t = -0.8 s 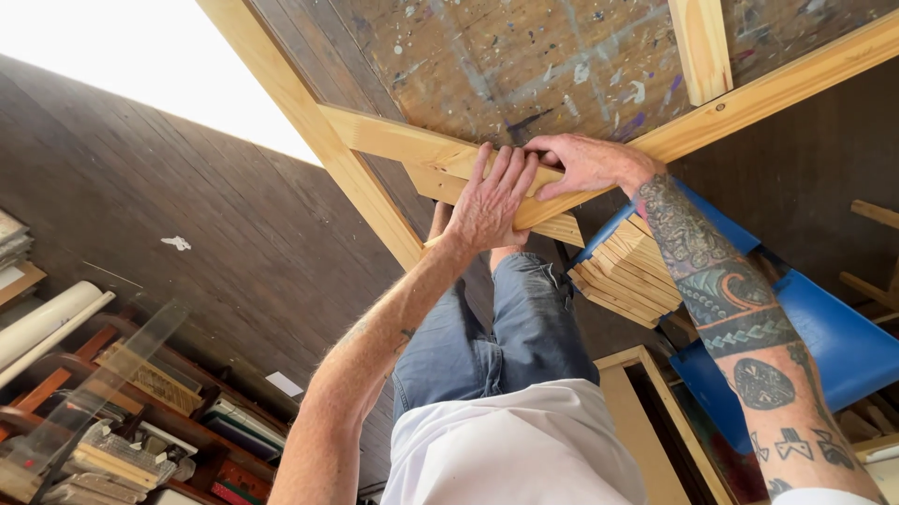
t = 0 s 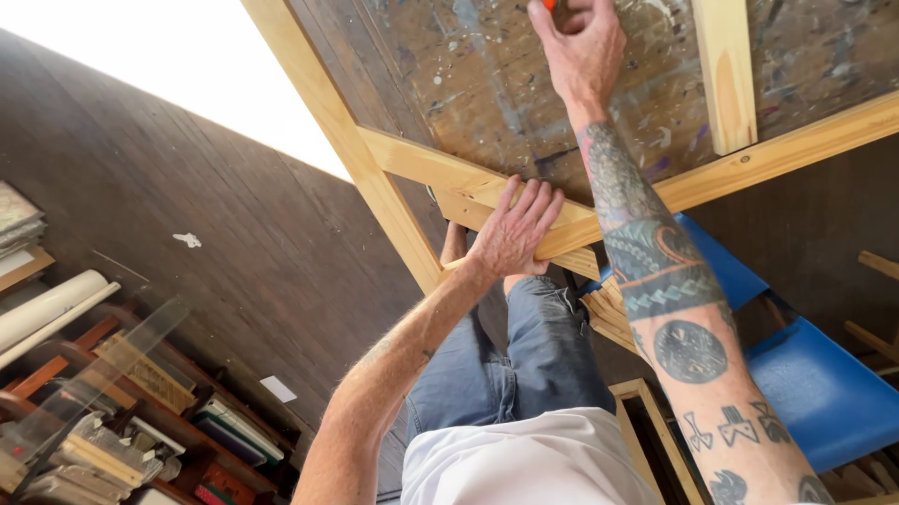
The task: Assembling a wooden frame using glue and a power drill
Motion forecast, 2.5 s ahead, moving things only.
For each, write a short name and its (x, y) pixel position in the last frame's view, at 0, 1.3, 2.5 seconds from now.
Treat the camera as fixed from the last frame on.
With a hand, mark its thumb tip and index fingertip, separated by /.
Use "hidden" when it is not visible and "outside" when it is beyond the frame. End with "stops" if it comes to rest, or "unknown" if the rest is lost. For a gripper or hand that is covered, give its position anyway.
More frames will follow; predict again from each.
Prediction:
orange glue bottle: (549, 4) (672, 322) (621, 316)
right hand: (535, 2)/(553, 18) (676, 355)/(715, 299) (606, 339)/(611, 325)

